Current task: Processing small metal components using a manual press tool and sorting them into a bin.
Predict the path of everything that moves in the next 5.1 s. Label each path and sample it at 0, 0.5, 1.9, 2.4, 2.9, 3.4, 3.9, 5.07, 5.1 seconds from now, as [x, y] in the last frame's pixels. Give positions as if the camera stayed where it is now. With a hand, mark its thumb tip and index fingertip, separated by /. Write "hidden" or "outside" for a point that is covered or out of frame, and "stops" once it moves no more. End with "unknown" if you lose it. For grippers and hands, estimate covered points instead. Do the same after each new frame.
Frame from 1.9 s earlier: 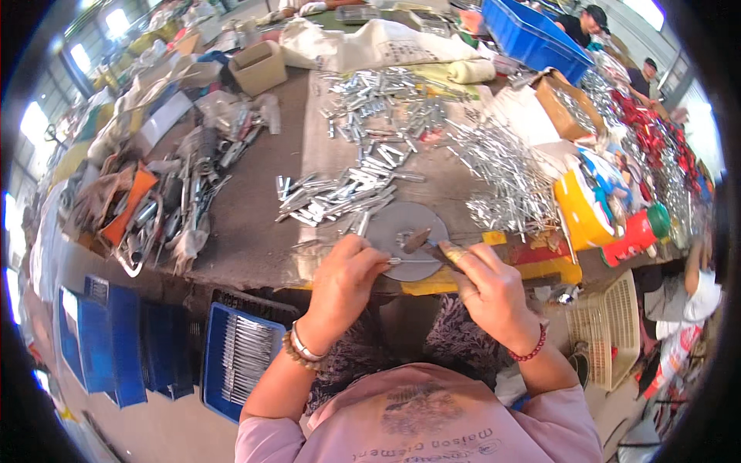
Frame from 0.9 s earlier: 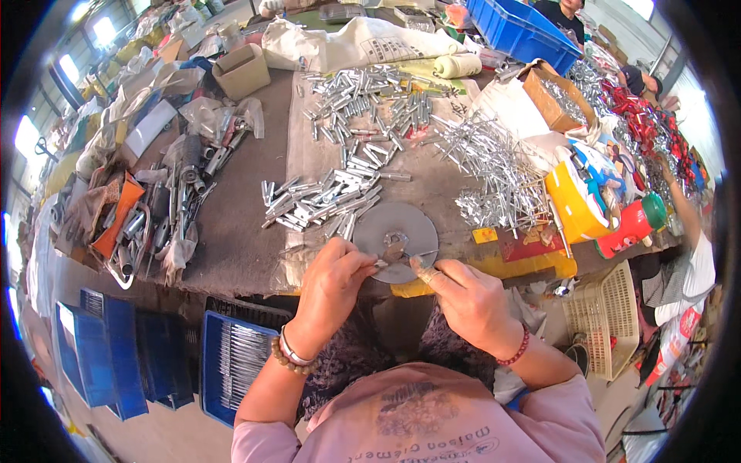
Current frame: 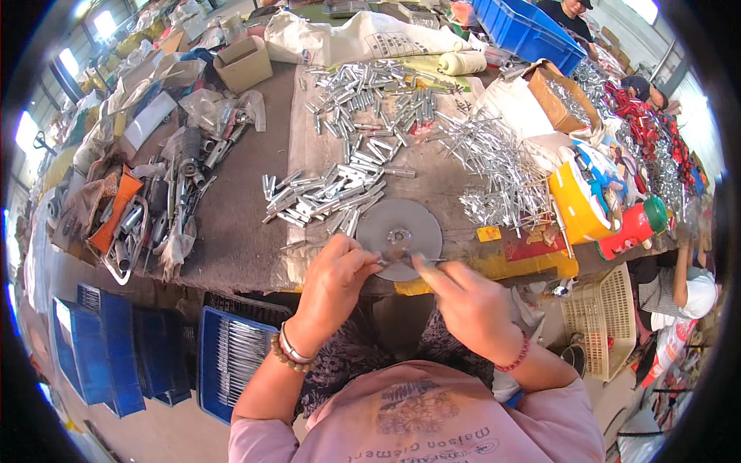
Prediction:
small hammer with dark handle: [415, 259] [434, 231] stops
silver tube with hinged rod: [386, 263] [390, 265] [236, 380] hidden hidden hidden hidden hidden hidden
short silver metal tube: hidden hidden hidden hidden [331, 238] [318, 245] [300, 263] [370, 262] [369, 263]
thin silver metal rod: hidden hidden hidden hidden hidden hidden [499, 195] [399, 262] [399, 262]
left hand: [372, 268]/[373, 259] [371, 270]/[375, 258] [243, 375]/[233, 373] [220, 359]/[211, 362] [335, 247]/[332, 225] [307, 259]/[310, 240] [313, 257]/[317, 240] [367, 268]/[367, 256] [367, 268]/[366, 256]
right hand: [443, 291]/[418, 263] [433, 282]/[430, 270] [382, 342]/[374, 316] [390, 341]/[379, 321] [381, 348]/[370, 329] [424, 325]/[417, 304] [495, 203]/[501, 198] [419, 268]/[420, 266] [419, 267]/[419, 265]

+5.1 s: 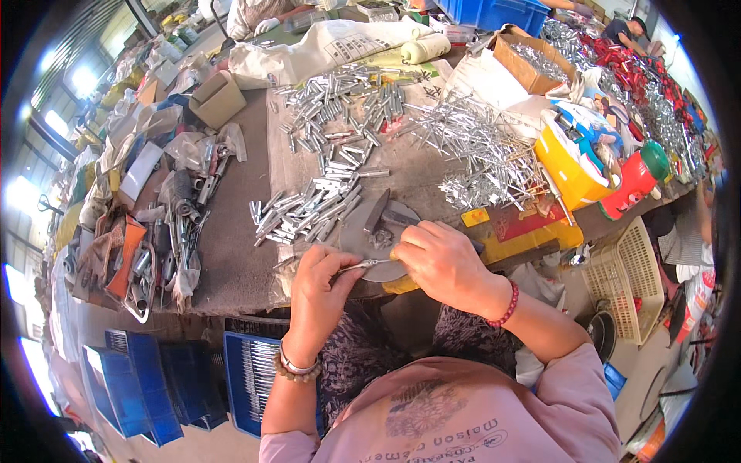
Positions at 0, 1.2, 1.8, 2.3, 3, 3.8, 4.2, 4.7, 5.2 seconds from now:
small hammer with dark handle: [405, 221] [405, 221] [405, 221] [405, 221] [405, 221] [420, 220] [395, 248] [398, 244] [407, 258]
thin silver metal rod: [386, 262] [400, 261] [387, 264] hidden hidden [401, 258] [390, 258] [388, 251] [400, 248]
right hand: [407, 263]/[406, 261] [460, 208]/[460, 206] [393, 260]/[384, 249] [384, 260]/[372, 242] [375, 263]/[349, 245] [432, 244]/[419, 217] [433, 272]/[400, 242] [441, 276]/[404, 245] [439, 278]/[408, 245]

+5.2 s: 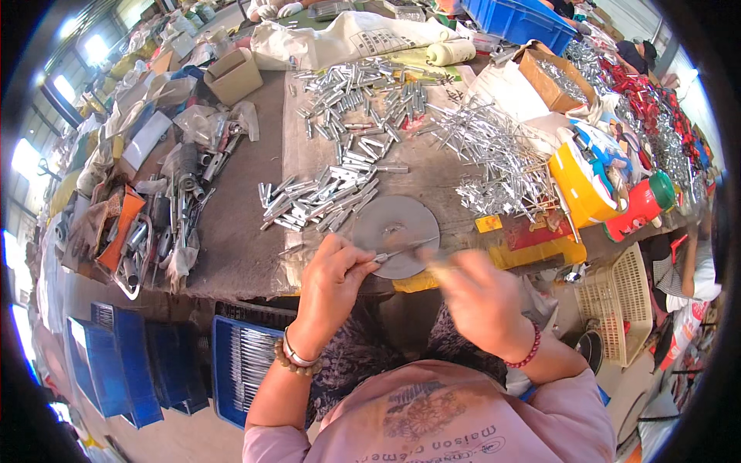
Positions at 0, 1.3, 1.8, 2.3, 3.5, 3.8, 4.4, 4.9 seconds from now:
small hammer with dark handle: [426, 257] [399, 264] [406, 250] [429, 228] stops
short silver metal tube: [379, 258] [373, 261] [373, 263] [376, 268] [263, 352] [249, 390] hidden hidden
thin silver metal rod: [411, 247] [417, 257] [394, 264] [404, 278] [275, 366] hidden hidden hidden
left hand: [370, 266]/[367, 257] [372, 272]/[369, 258] [370, 269]/[368, 257] [369, 270]/[367, 255] [270, 360]/[258, 353] [257, 385]/[248, 385] [216, 335]/[213, 333] [296, 225]/[285, 220]
right hand: [453, 280]/[431, 243] [441, 286]/[401, 264] [443, 281]/[409, 253] [427, 289]/[432, 280] [390, 338]/[378, 327] [391, 336]/[380, 326] [386, 340]/[373, 331] [403, 342]/[393, 328]

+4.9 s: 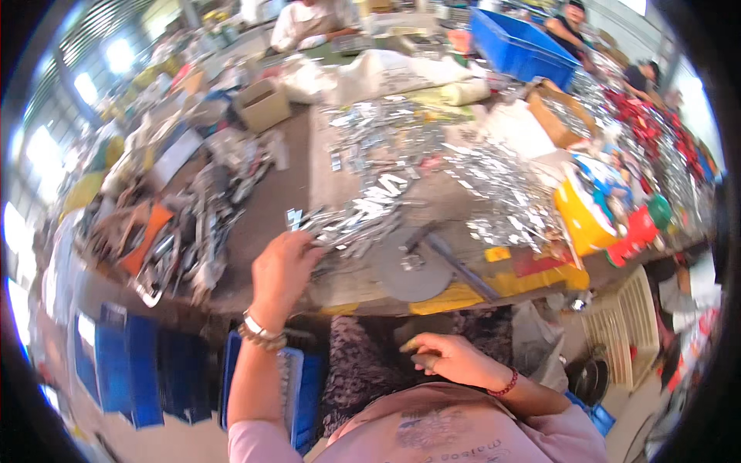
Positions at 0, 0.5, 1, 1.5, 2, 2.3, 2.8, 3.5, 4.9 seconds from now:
small hammer with dark handle: [452, 260] [452, 260] [452, 260] [452, 260] [452, 260] [452, 260] [452, 260] [452, 260] [426, 272]
short silver metal tube: [313, 241] [293, 262] [316, 268] [386, 283] [387, 286] [387, 287] [388, 287] stops
thin silver metal rod: hidden hidden [479, 232] [409, 283] [404, 284] [402, 285] [418, 284] stops
left hand: [319, 251]/[309, 246] [300, 262]/[296, 257] [316, 273]/[315, 262] [381, 292]/[381, 280] stops
right hand: [415, 362]/[405, 349] [500, 232]/[496, 230] [490, 240]/[488, 238] [432, 291]/[434, 293] [428, 289]/[422, 287] [420, 293]/[420, 291] [480, 239]/[478, 240] [423, 279]/[414, 267] [459, 302]/[438, 272]

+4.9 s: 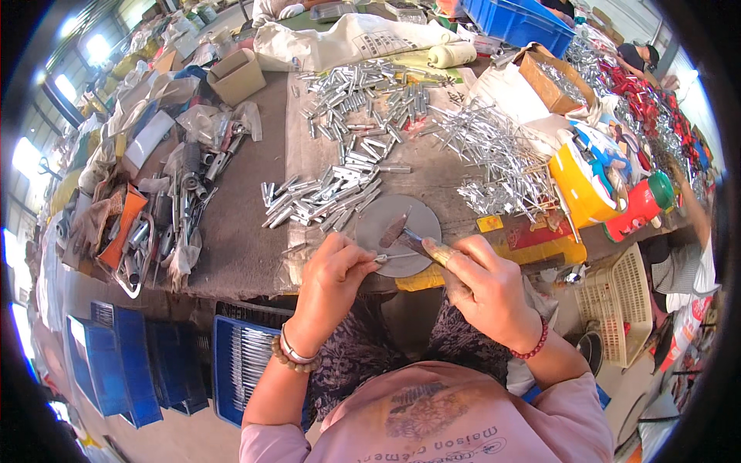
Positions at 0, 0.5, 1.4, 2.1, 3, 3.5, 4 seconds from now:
small hammer with dark handle: [415, 243] [425, 240] [425, 206] stops
round gray metal disc: [398, 235] [398, 235] [398, 235] [398, 235] [409, 222] [410, 221] [422, 238]
short silver metal tube: [380, 258] [385, 253] [379, 255] [371, 272] [275, 331] [259, 384] [254, 393]
thin silver metal rod: [403, 255] [406, 248] [403, 278] [387, 307] [302, 354] [286, 390] [280, 398]
left hand: [370, 267]/[367, 258] [377, 262]/[371, 255] [366, 262]/[365, 237] [360, 285]/[344, 257] [281, 338]/[264, 329] [269, 386]/[256, 384] [263, 394]/[251, 395]
right hand: [452, 277]/[428, 244] [460, 273]/[443, 244] [417, 297]/[416, 278] [393, 332]/[394, 317] [408, 190]/[403, 170] [404, 188]/[403, 170] [420, 203]/[418, 174]

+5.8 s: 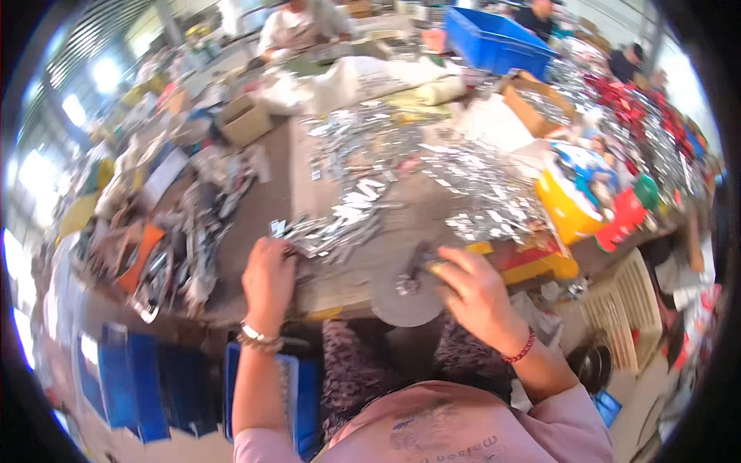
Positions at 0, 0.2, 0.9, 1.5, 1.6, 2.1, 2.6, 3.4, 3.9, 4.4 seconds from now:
small hammer with dark handle: [433, 267] [453, 267] [448, 263] stops
short silver metal tube: [286, 253] [284, 251] [386, 295] [388, 299] [388, 301] [390, 299] [393, 305] stops
thin silver metal rod: hidden hidden [499, 214] [417, 295] [413, 293] [411, 297] [409, 301] [422, 299] hidden hidden
left hand: [290, 259]/[287, 249] [287, 255]/[282, 249] [384, 304]/[382, 293] [384, 306]/[382, 295] [383, 308]/[383, 296] [382, 306]/[383, 293] [379, 311]/[384, 299] stops
right hand: [444, 289]/[436, 270] [479, 279]/[480, 269] [509, 226]/[502, 223] [439, 299]/[435, 293] [438, 300]/[436, 298] [434, 301]/[436, 302] [430, 303]/[428, 302] [468, 236]/[471, 234] [402, 303]/[377, 277] [410, 299]/[384, 265]

